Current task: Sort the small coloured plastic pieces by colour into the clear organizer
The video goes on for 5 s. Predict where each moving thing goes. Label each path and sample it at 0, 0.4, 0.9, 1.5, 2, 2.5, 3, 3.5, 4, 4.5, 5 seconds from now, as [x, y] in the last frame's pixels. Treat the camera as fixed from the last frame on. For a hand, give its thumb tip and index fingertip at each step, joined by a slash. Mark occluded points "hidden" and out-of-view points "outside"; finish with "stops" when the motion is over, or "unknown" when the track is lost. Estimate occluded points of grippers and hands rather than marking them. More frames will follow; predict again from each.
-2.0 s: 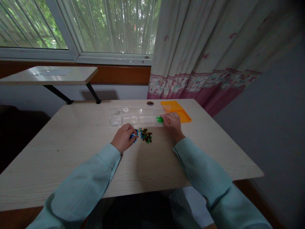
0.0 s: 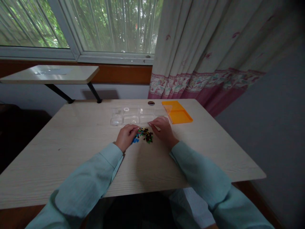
small green plastic piece: hidden [140, 131] [140, 131] [157, 118] hidden hidden hidden hidden hidden hidden hidden
right hand: [151, 125]/[149, 125] [142, 135]/[139, 130] [143, 134]/[141, 133] [159, 119]/[159, 119] [166, 117]/[166, 117] [166, 117]/[165, 118] [166, 117]/[164, 117] [159, 119]/[158, 120] [158, 120]/[157, 120] [157, 120]/[157, 121] [155, 121]/[154, 122]

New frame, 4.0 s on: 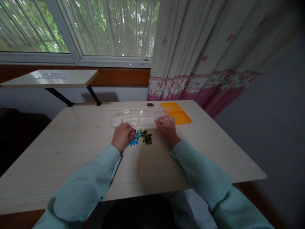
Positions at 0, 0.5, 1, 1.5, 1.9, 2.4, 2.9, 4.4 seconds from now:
small green plastic piece: hidden hidden hidden [139, 131] [139, 131] [140, 132] [164, 118] hidden
left hand: [135, 134]/[135, 133] [136, 132]/[134, 133] [135, 131]/[135, 133] [138, 130]/[137, 129] [139, 132]/[137, 129] [138, 132]/[139, 127] [138, 136]/[139, 133] [143, 139]/[145, 137]
right hand: [157, 121]/[156, 122] [156, 121]/[156, 122] [154, 123]/[153, 123] [142, 134]/[139, 131] [141, 135]/[140, 133] [142, 134]/[141, 133] [164, 118]/[164, 118] [155, 121]/[153, 120]

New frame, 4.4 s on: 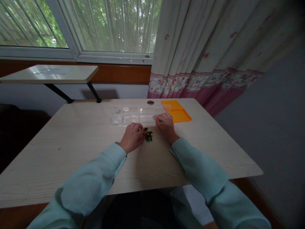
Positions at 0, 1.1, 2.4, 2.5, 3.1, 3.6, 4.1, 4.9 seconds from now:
left hand: [143, 136]/[146, 135] [140, 128]/[140, 128] [140, 127]/[142, 128] [140, 128]/[142, 128] [147, 142]/[150, 136] [147, 140]/[149, 137] [151, 142]/[153, 134] [144, 140]/[144, 134]
right hand: [156, 118]/[154, 118] [148, 125]/[146, 123] [163, 117]/[162, 117] [163, 117]/[162, 117] [160, 117]/[159, 118] stops

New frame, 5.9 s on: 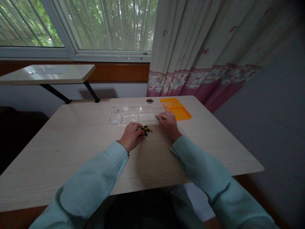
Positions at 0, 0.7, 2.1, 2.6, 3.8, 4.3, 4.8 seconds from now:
small green plastic piece: hidden hidden hidden hidden [140, 127] [140, 127] [161, 115]
left hand: [144, 136]/[144, 135] [138, 126]/[139, 127] [140, 133]/[142, 132] [141, 134]/[141, 133] [140, 126]/[139, 127] [141, 126]/[142, 129] [136, 124]/[139, 125]
right hand: [158, 116]/[157, 117] [147, 126]/[145, 124] [149, 124]/[147, 124] [148, 124]/[146, 124] [143, 130]/[141, 127] [143, 130]/[142, 128] [162, 114]/[162, 114]

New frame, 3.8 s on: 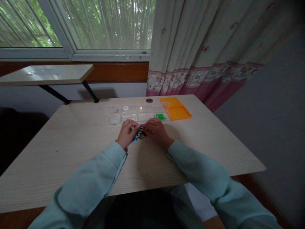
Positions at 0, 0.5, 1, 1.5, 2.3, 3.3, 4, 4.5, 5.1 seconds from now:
small green plastic piece: [140, 127] [139, 127] [160, 114] hidden hidden hidden hidden hidden hidden
small green plastic piece: hidden hidden hidden hidden hidden hidden [139, 128] [140, 127] [162, 114]
left hand: [139, 126]/[139, 127] [140, 126]/[141, 129] [135, 124]/[138, 125] [136, 125]/[138, 125] [142, 139]/[141, 136] [140, 132]/[141, 131] [138, 129]/[139, 129] [137, 128]/[140, 128] [134, 126]/[137, 124]
right hand: [142, 130]/[140, 127] [142, 130]/[141, 128] [161, 114]/[161, 114] [163, 113]/[162, 114] [157, 116]/[157, 118] [154, 119]/[154, 120] [142, 131]/[141, 129] [142, 130]/[143, 130] [162, 114]/[162, 114]

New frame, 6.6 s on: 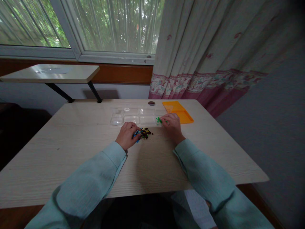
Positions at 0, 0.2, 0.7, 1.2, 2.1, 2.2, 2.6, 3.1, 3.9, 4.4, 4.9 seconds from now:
left hand: [140, 134]/[141, 130] [139, 134]/[140, 131] [138, 132]/[142, 130] [139, 132]/[141, 130] [140, 130]/[139, 130] [140, 130]/[139, 130] [138, 128]/[138, 130] [137, 128]/[138, 129] [136, 127]/[137, 129] [138, 127]/[138, 130] [140, 129]/[139, 132]
right hand: [161, 119]/[160, 119] [160, 119]/[160, 119] [160, 119]/[159, 120] [160, 119]/[159, 120] [160, 120]/[158, 120] [160, 120]/[159, 120] [159, 120]/[158, 121] [159, 120]/[158, 121] [158, 120]/[158, 121] [142, 133]/[139, 129] [142, 133]/[141, 132]

